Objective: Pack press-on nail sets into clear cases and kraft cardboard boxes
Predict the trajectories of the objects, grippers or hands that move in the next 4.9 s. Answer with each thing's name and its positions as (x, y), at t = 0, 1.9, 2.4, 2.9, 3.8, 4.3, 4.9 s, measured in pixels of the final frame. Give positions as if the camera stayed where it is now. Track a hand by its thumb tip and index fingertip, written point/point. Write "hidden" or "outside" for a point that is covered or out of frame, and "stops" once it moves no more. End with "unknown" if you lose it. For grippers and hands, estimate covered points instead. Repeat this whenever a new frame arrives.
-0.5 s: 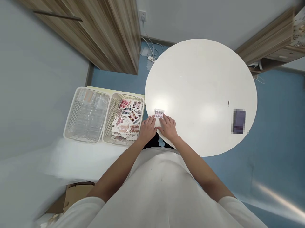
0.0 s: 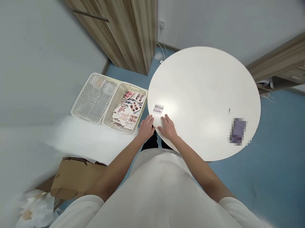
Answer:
clear hinged plastic case: hidden hidden (110, 91) (100, 96) (140, 140) (183, 142) (209, 135)
left hand: (155, 127)/(155, 119) (104, 103)/(104, 100) (104, 91)/(109, 92) (90, 101)/(97, 98) (135, 143)/(135, 133) (175, 139)/(173, 130) (210, 137)/(207, 132)
right hand: (159, 127)/(162, 117) (113, 100)/(113, 92) (111, 93)/(112, 89) (107, 101)/(106, 96) (147, 143)/(151, 132) (190, 145)/(188, 139) (206, 141)/(207, 135)

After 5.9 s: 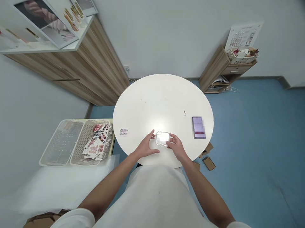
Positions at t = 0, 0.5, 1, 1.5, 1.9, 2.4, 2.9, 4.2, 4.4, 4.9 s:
left hand: (159, 150)/(154, 130) (160, 151)/(159, 135) (161, 153)/(159, 137) (161, 153)/(159, 139) (161, 151)/(158, 136) (157, 147)/(157, 145) (156, 148)/(156, 147) (160, 152)/(159, 144) (160, 153)/(158, 143) (157, 155)/(156, 145)
right hand: (167, 142)/(168, 135) (166, 152)/(166, 136) (166, 153)/(166, 141) (165, 154)/(165, 143) (167, 151)/(167, 140) (166, 148)/(163, 138) (168, 137)/(167, 133) (166, 150)/(168, 141) (166, 151)/(168, 141) (167, 149)/(171, 140)

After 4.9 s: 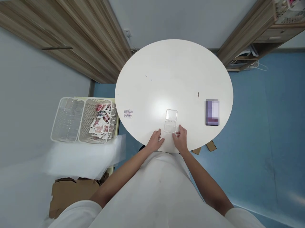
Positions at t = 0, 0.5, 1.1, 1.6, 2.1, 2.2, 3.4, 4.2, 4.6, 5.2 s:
white card of purple press-on nails: (128, 113) (128, 113) (128, 114) (134, 118) (162, 128) (166, 129) (170, 126) (161, 136) (154, 142) (155, 146)
clear hinged plastic case: (171, 122) (171, 122) (171, 122) (171, 122) (171, 122) (171, 122) (171, 122) (162, 132) (154, 138) (155, 141)
left hand: (163, 139)/(162, 129) (125, 121)/(122, 114) (125, 120)/(126, 113) (131, 122)/(129, 115) (160, 134)/(159, 120) (164, 135)/(163, 122) (168, 133)/(165, 121) (155, 135)/(156, 132) (147, 142)/(148, 137) (148, 143)/(149, 139)
right hand: (175, 134)/(180, 125) (138, 126)/(140, 119) (132, 121)/(135, 113) (135, 118)/(135, 116) (165, 132)/(167, 122) (169, 135)/(171, 123) (174, 134)/(175, 122) (167, 141)/(168, 129) (163, 137)/(162, 130) (164, 140)/(164, 132)

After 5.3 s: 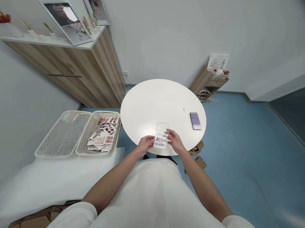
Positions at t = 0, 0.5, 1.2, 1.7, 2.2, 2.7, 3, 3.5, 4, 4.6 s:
white card of purple press-on nails: (161, 142) (165, 136) (172, 134) (172, 134) (173, 133) (171, 136) (170, 135) (156, 132) (134, 126) (131, 123)
clear hinged plastic case: (162, 137) (165, 136) (172, 134) (172, 134) (173, 133) (171, 136) (170, 134) (156, 131) (134, 126) (131, 122)
left hand: (156, 140)/(155, 139) (159, 135)/(158, 135) (166, 134)/(164, 134) (165, 133)/(163, 133) (171, 136)/(169, 135) (169, 139)/(165, 136) (165, 142)/(160, 136) (153, 138)/(151, 131) (132, 131)/(130, 126) (130, 129)/(128, 122)
right hand: (169, 135)/(167, 131) (172, 132)/(170, 131) (178, 135)/(175, 132) (177, 136)/(175, 132) (178, 134)/(176, 130) (175, 136)/(174, 132) (174, 136)/(173, 131) (160, 136)/(159, 129) (139, 132)/(137, 124) (135, 128)/(134, 120)

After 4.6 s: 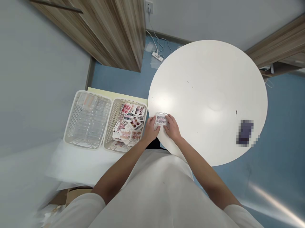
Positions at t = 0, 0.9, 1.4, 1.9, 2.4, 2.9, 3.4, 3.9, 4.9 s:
white foam wrapping sheet: (86, 165) (86, 165) (86, 165) (86, 165) (86, 165) (89, 165) (87, 167) (89, 170) (85, 180)
left hand: (159, 127)/(157, 116) (163, 144)/(156, 134) (162, 176)/(157, 165) (134, 193)/(129, 183) (116, 174)/(114, 165) (113, 159)/(116, 156) (109, 163)/(113, 163) (109, 168)/(113, 168) (112, 183)/(112, 177)
right hand: (166, 126)/(165, 116) (171, 144)/(175, 128) (167, 166)/(162, 160) (144, 183)/(140, 176) (126, 170)/(121, 160) (123, 165)/(113, 158) (113, 165)/(109, 157) (112, 166)/(112, 156) (115, 167)/(104, 167)

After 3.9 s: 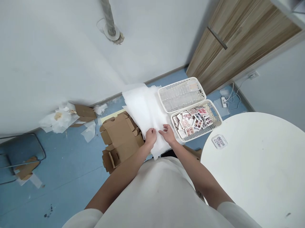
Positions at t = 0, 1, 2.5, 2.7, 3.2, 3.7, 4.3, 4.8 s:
white card of purple press-on nails: (219, 142) (219, 142) (219, 142) (219, 142) (219, 142) (219, 142) (220, 142) (233, 168)
clear hinged plastic case: (219, 142) (219, 142) (219, 142) (219, 142) (219, 142) (219, 142) (220, 142) (233, 168)
white foam wrapping sheet: (148, 117) (148, 120) (234, 182) (239, 183) (240, 180) (242, 180) stops
left hand: (155, 130)/(156, 132) (157, 140)/(156, 136) (216, 181)/(218, 171) (216, 182)/(222, 173) (220, 185)/(224, 177) (218, 174)/(221, 165) (214, 143)/(214, 135) (224, 167)/(226, 162)
right hand: (160, 131)/(164, 125) (164, 134)/(158, 126) (234, 204)/(250, 201) (233, 205)/(247, 202) (229, 201)/(238, 195) (232, 193)/(240, 188) (218, 151)/(221, 145) (229, 181)/(235, 174)

